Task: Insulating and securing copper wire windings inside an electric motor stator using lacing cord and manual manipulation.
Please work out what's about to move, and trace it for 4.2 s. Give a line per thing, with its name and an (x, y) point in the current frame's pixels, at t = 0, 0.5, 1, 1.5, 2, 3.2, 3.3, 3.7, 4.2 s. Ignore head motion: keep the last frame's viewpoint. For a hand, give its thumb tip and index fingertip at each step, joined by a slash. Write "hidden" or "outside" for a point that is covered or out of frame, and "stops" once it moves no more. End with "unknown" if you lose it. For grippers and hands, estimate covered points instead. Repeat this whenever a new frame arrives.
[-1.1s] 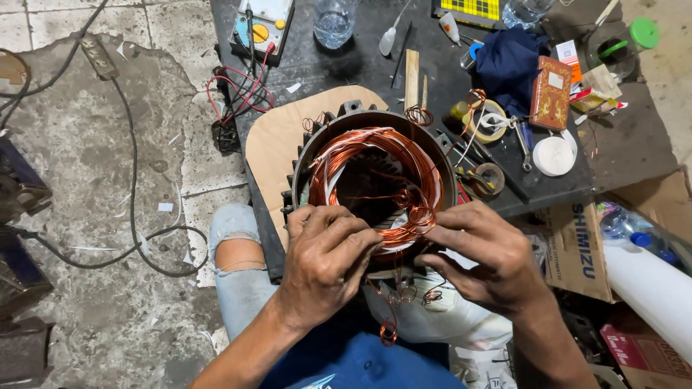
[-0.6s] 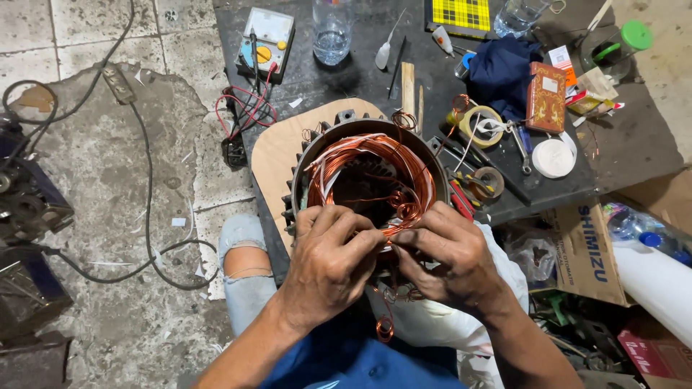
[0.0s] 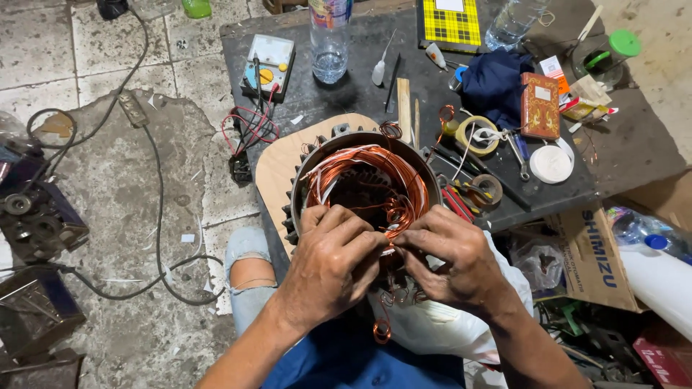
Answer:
red utility knife: (453, 203) (453, 203) (453, 203) (442, 188) (446, 186) hidden hidden (403, 257) (407, 261)
left hand: (377, 255)/(386, 242) (379, 245)/(387, 236) (383, 240)/(385, 236) (378, 244)/(383, 244) (382, 241)/(384, 242) (393, 244)/(395, 243) (392, 246)/(394, 245) stops
right hand: (408, 254)/(401, 243) (408, 244)/(405, 229) (464, 194)/(461, 185) (441, 199)/(445, 186) (449, 196)/(452, 189) (451, 275)/(417, 238) (428, 275)/(411, 235) (400, 264)/(401, 238) (401, 265)/(401, 241)

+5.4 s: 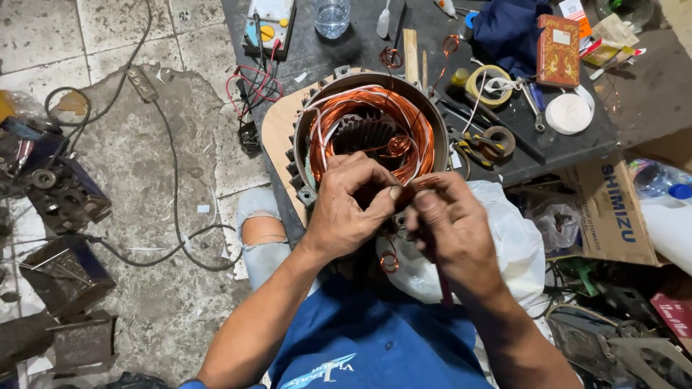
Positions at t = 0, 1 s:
red utility knife: (438, 265) (462, 251)
right hand: (432, 187)/(425, 182) (501, 180)/(496, 172)

